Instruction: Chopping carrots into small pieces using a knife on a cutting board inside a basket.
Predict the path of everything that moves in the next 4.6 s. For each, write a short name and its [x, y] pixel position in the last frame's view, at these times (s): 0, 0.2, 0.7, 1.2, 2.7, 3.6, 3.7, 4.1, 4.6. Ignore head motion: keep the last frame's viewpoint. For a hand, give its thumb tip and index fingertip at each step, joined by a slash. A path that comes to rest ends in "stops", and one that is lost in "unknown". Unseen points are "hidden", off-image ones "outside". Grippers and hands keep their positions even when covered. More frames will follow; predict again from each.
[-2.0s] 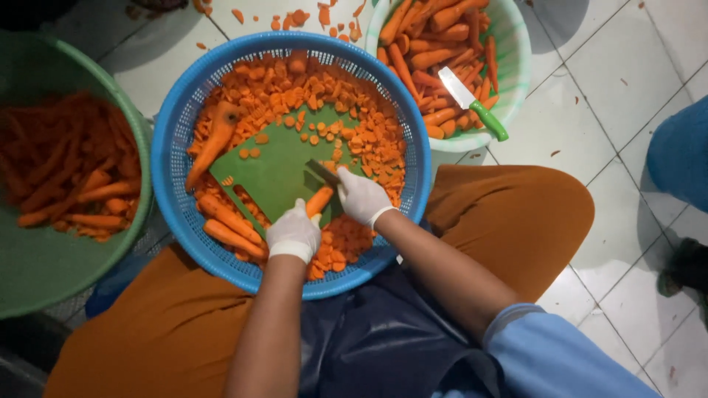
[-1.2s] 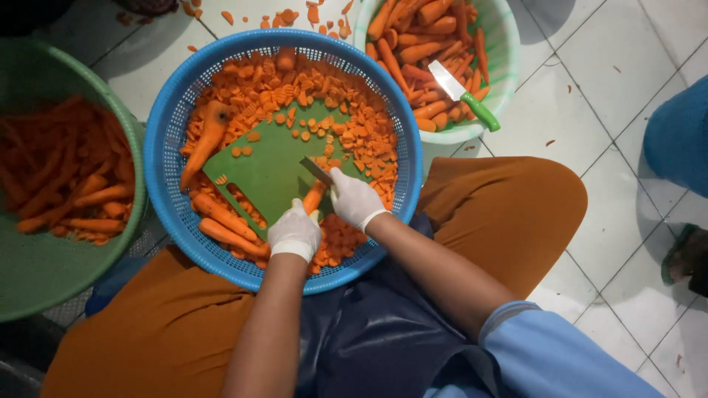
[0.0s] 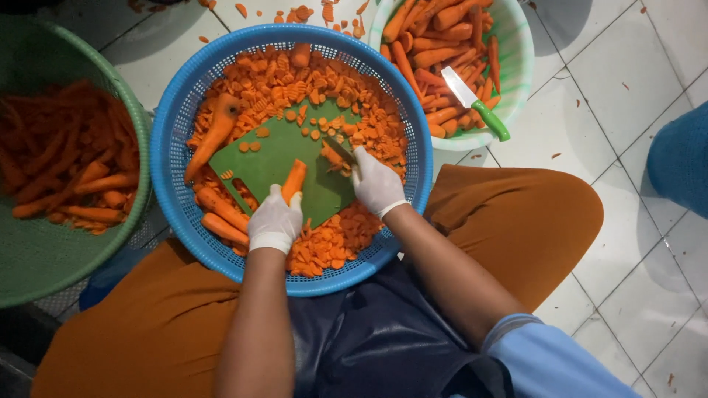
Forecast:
crinkle cutter with black handle: [338, 149] [331, 161] [332, 159] [325, 168] [330, 166] [323, 170] [325, 171] [345, 147] [362, 131]
peeled carrot: [292, 184] [294, 184] [293, 181] [293, 180] [325, 188] [327, 188] [327, 189] [307, 183] [292, 176]
left hand: [297, 195]/[278, 192] [297, 194]/[278, 193] [298, 191]/[280, 193] [298, 190]/[279, 192] [327, 197]/[309, 191] [330, 198]/[311, 192] [328, 198]/[313, 194] [311, 190]/[291, 187] [299, 185]/[277, 182]
right hand: [353, 169]/[357, 154] [349, 174]/[349, 164] [350, 177]/[349, 165] [348, 182]/[346, 174] [353, 179]/[354, 174] [347, 182]/[347, 180] [347, 182]/[346, 180] [356, 168]/[358, 159] [373, 153]/[378, 149]

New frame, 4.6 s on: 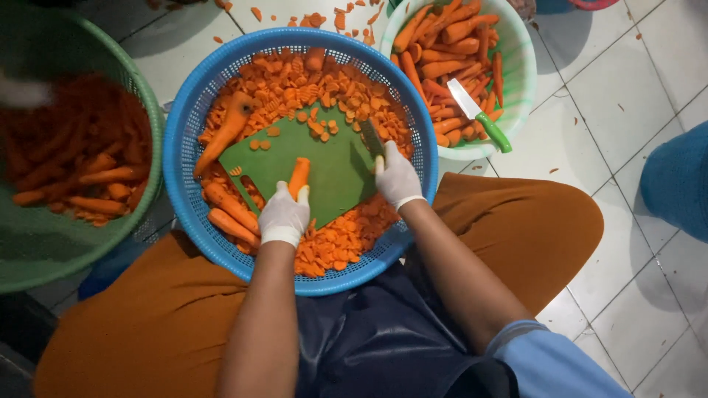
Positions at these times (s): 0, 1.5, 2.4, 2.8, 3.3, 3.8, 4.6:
crinkle cutter with black handle: [372, 137] [372, 152] stops
green-handled knife: [479, 114] [475, 122] [411, 275] [404, 265] [391, 253] stops
peeled carrot: [298, 180] [334, 165] [360, 200] [364, 199] [360, 206] [359, 211] [359, 213]
left hand: [304, 189]/[282, 186] [321, 162]/[342, 154] [348, 167]/[371, 194] [352, 168]/[373, 193] [346, 170]/[374, 194] [345, 184]/[363, 193] [337, 175]/[359, 197]
right hand: [379, 160]/[383, 156] [476, 130]/[480, 123] [422, 265]/[390, 192] [418, 262]/[386, 196] [415, 270]/[381, 200] [402, 270]/[379, 200] [410, 257]/[379, 196]

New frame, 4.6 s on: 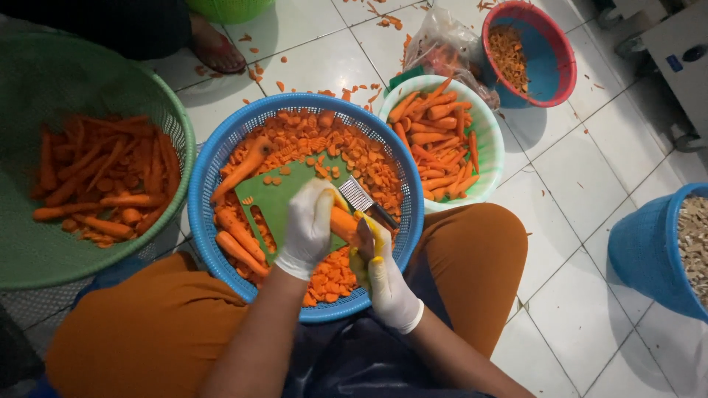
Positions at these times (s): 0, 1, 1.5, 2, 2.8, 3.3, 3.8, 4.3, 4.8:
green-handled knife: [366, 243] [356, 240] [354, 230] [341, 261] hidden hidden hidden hidden hidden
peeled carrot: [343, 224] [341, 233] [343, 229] [327, 243] [335, 240] [339, 245] [340, 246] [339, 253] [330, 266]
left hand: [329, 190]/[344, 213] [316, 203]/[344, 230] [319, 203]/[349, 230] [316, 181]/[335, 200] [283, 179]/[311, 201] [279, 188]/[314, 210] [282, 189]/[316, 211] [294, 194]/[325, 221] [283, 207]/[317, 231]
right hand: [381, 259]/[360, 215] [369, 258]/[351, 217] [369, 254]/[355, 214] [346, 278]/[337, 221] [356, 270]/[344, 221] [341, 270]/[334, 226] [338, 259]/[344, 215] [348, 247]/[343, 214] [344, 265]/[340, 234]

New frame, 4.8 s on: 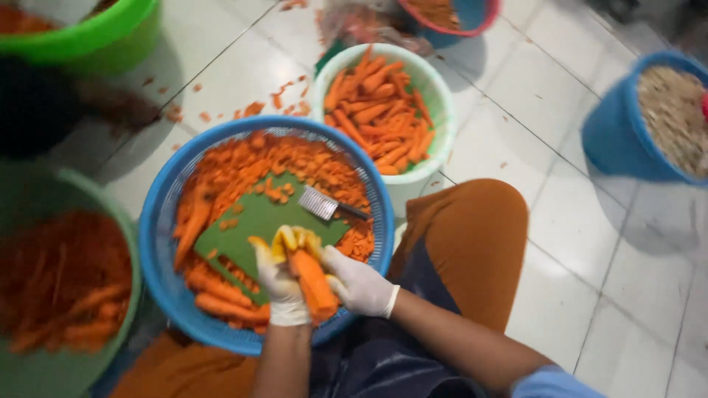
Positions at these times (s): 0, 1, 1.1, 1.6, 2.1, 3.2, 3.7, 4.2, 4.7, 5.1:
crinkle cutter with black handle: [320, 203] [320, 203] [320, 203] [320, 203] [320, 203] [320, 203] [320, 203] [312, 211] [307, 214] [309, 217]
green-handled knife: hidden hidden hidden hidden hidden [377, 218] [409, 157] [394, 154] stops
peeled carrot: [313, 282] [300, 239] [302, 247] [311, 253] [327, 275] [264, 232] [276, 232] [283, 239] [288, 234] [289, 235]
left hand: [245, 240]/[289, 252] [237, 208]/[270, 219] [272, 211]/[304, 220] [266, 224]/[304, 215] [256, 232]/[316, 238] [236, 226]/[255, 239] [270, 240]/[254, 241] [293, 247]/[277, 236] [297, 244]/[283, 231] [297, 245]/[285, 233]
right hand: [321, 280]/[311, 247] [354, 258]/[342, 222] [355, 255]/[340, 220] [332, 257]/[330, 224] [338, 281]/[337, 224] [359, 206]/[350, 219] [405, 154]/[417, 143] [330, 226]/[332, 207] [319, 227]/[323, 214] [320, 231]/[321, 219]

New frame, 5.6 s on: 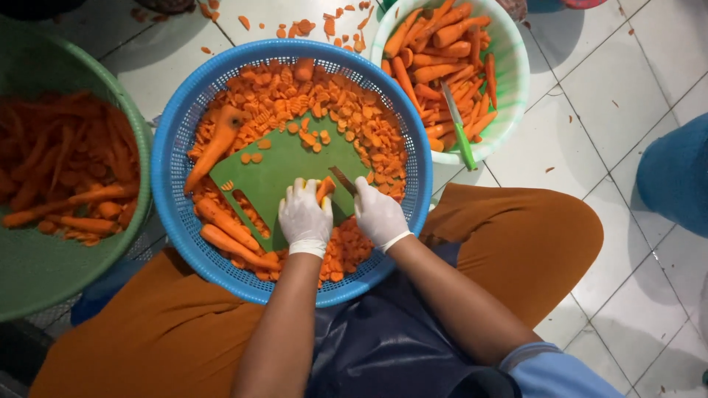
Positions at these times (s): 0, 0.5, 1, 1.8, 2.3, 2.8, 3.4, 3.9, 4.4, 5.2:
crinkle cutter with black handle: [344, 180] [331, 182] [334, 180] [330, 180] [330, 188] [333, 184] [328, 186] [330, 186] [332, 179] [326, 181]
right hand: [358, 198]/[359, 190] [352, 203]/[347, 187] [351, 196]/[348, 184] [350, 194]/[347, 184] [347, 199]/[343, 188] [351, 204]/[353, 185] [347, 202]/[345, 192] stops

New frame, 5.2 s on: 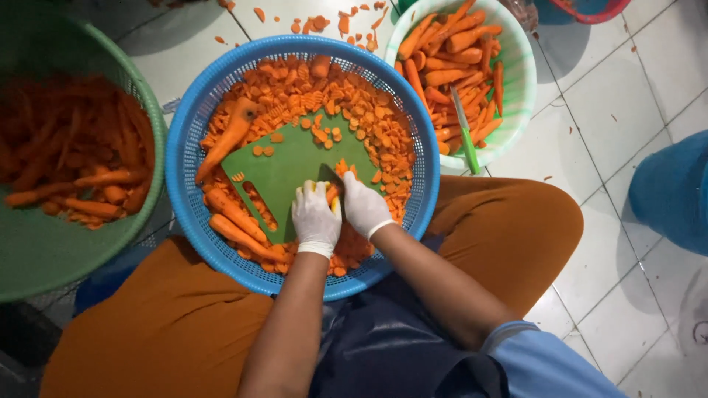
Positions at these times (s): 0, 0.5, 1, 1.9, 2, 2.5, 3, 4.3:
crinkle cutter with black handle: [332, 176] [334, 185] [334, 184] [394, 132] [377, 145] [334, 176] stops
right hand: [349, 193]/[347, 187] [350, 198]/[346, 187] [351, 202]/[349, 189] [395, 157]/[407, 141] [383, 165]/[386, 155] [352, 191]/[353, 188] [348, 191]/[347, 184] [348, 194]/[348, 183]

